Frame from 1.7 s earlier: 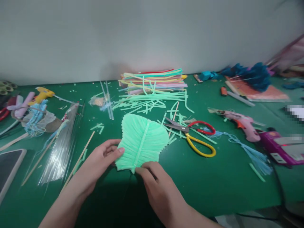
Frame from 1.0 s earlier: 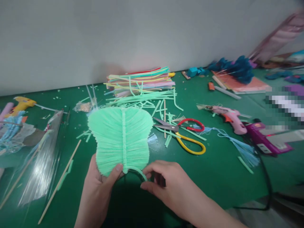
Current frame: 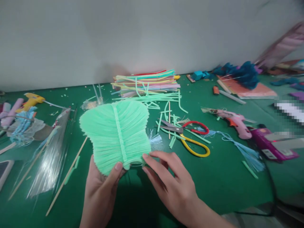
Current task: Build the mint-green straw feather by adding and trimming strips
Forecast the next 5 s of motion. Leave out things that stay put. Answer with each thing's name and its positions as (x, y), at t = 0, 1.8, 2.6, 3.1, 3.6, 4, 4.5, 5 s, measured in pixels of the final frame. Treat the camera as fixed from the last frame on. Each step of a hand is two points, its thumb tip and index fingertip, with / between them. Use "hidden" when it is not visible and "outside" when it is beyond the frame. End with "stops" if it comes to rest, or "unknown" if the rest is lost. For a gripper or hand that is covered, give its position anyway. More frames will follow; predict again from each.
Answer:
mint-green pipe-cleaner feather: (119, 134) (137, 125) (135, 143) (134, 141) (133, 139) (133, 139) (133, 136) (136, 138)
left hand: (121, 157)/(105, 140) (136, 195)/(131, 165) (137, 182)/(145, 176) (144, 167)/(143, 170) (140, 171)/(150, 161) (138, 172)/(149, 160) (145, 160)/(149, 155) (143, 160)/(147, 146)
right hand: (152, 169)/(144, 158) (145, 172)/(145, 161) (163, 165)/(158, 165) (154, 165)/(153, 170) (154, 163)/(154, 168) (153, 162)/(155, 166) stops

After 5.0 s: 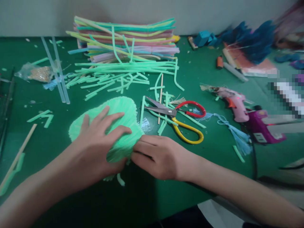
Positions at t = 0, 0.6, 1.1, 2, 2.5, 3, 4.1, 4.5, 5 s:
mint-green pipe-cleaner feather: (112, 125) (111, 123) (109, 128) (110, 133) (108, 135) (104, 135) (105, 131) (105, 130) (109, 134)
left hand: (122, 152)/(129, 135) (124, 152)/(132, 129) (125, 154)/(131, 130) (125, 156)/(131, 130) (125, 156)/(131, 130) (122, 156)/(129, 132) (115, 166)/(120, 162) (113, 167)/(123, 171) (114, 187)/(117, 181)
right hand: (134, 154)/(138, 160) (135, 157)/(139, 163) (134, 167)/(141, 172) (119, 182)/(114, 177) (128, 189)/(117, 188) (129, 210)/(118, 192) (129, 170)/(126, 169) (128, 176)/(122, 172) (136, 154)/(138, 157)

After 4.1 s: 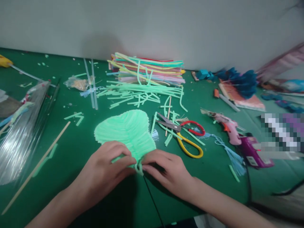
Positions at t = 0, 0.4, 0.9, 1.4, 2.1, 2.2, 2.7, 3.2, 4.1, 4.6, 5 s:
mint-green pipe-cleaner feather: (127, 134) (129, 133) (128, 137) (129, 140) (131, 140) (130, 140) (130, 140) (133, 139) (124, 164) (140, 178) (138, 185)
left hand: (132, 164)/(135, 161) (131, 164)/(139, 168) (127, 184)/(130, 179) (122, 186)/(123, 184) (124, 183)/(135, 170) (124, 183)/(135, 169) (126, 185)/(134, 171) (134, 181)/(146, 168) (159, 160)/(157, 144) (139, 139)/(133, 140) (136, 146)/(134, 142)
right hand: (145, 168)/(142, 167) (144, 172)/(140, 168) (150, 156)/(151, 159) (154, 156)/(154, 162) (145, 170)/(142, 170) (145, 168)/(142, 170) (148, 170)/(144, 176) (158, 174)/(150, 172) (168, 154)/(169, 151) (157, 148)/(155, 144) (144, 148)/(135, 139)

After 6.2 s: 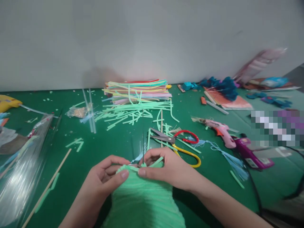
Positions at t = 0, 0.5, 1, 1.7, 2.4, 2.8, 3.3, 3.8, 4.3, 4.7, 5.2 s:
mint-green pipe-cleaner feather: (143, 204) (142, 201) (141, 203) (141, 203) (141, 209) (142, 209) (144, 211) (144, 210) (144, 206) (140, 202) (139, 210)
left hand: (132, 169)/(128, 166) (132, 163)/(126, 163) (127, 165)/(124, 164) (124, 160)/(123, 167) (132, 171)/(125, 166) (126, 166)/(128, 169) (129, 175)/(126, 183) (128, 171)/(126, 175) (131, 182)/(126, 181) (128, 173)/(131, 167) (137, 180)/(136, 180)
right hand: (138, 173)/(140, 165) (136, 172)/(136, 169) (138, 171)/(138, 170) (135, 171)/(136, 171) (133, 176)/(132, 175) (134, 179)/(132, 177) (134, 182)/(134, 178) (134, 181)/(134, 176) (144, 154)/(147, 143) (150, 159)/(150, 157) (142, 165)/(143, 169)

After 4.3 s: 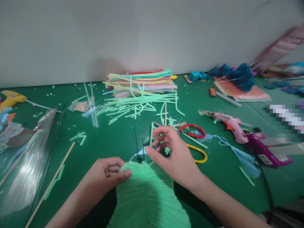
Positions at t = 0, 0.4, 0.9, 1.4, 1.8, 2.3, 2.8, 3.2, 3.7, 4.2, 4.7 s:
mint-green pipe-cleaner feather: (146, 200) (142, 197) (141, 204) (140, 209) (139, 205) (137, 204) (140, 202) (140, 206) (141, 208) (139, 210) (140, 213)
left hand: (133, 176)/(128, 175) (130, 167)/(133, 161) (139, 175)/(139, 174) (142, 176)/(140, 179) (140, 168)/(139, 174) (139, 166)/(137, 176) (140, 173)/(136, 177) (141, 174)/(136, 183) (140, 173)/(138, 182) (139, 172)/(137, 181) (143, 179)/(139, 187)
right hand: (146, 149)/(149, 137) (152, 154)/(153, 152) (145, 160)/(146, 164) (140, 165)/(144, 173) (156, 166)/(146, 163) (145, 173)/(140, 173) (146, 163)/(141, 162) (139, 174)/(143, 170) (147, 175)/(147, 172) (151, 179)/(145, 174) (148, 183)/(145, 177)

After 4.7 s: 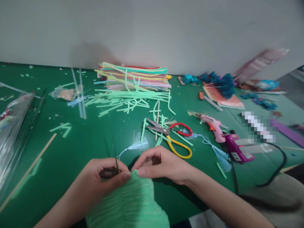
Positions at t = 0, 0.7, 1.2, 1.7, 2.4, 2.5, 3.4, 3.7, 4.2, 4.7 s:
mint-green pipe-cleaner feather: (127, 206) (128, 206) (129, 208) (129, 205) (99, 126) (97, 126) (96, 124) (95, 122) (94, 121) (99, 126)
left hand: (132, 173)/(128, 181) (133, 172)/(129, 180) (133, 173)/(131, 178) (129, 169)/(128, 163) (89, 137)/(88, 117) (87, 137)/(84, 117) (93, 142)/(83, 122) (95, 139)/(83, 121) (96, 141)/(82, 121) (96, 143)/(87, 124)
right hand: (138, 176)/(134, 171) (135, 173)/(135, 174) (136, 177)/(134, 170) (140, 177)/(138, 170) (136, 160)/(122, 154) (137, 163)/(130, 147) (136, 157)/(141, 139) (131, 161)/(126, 154) (138, 161)/(137, 156) (138, 168)/(134, 163)

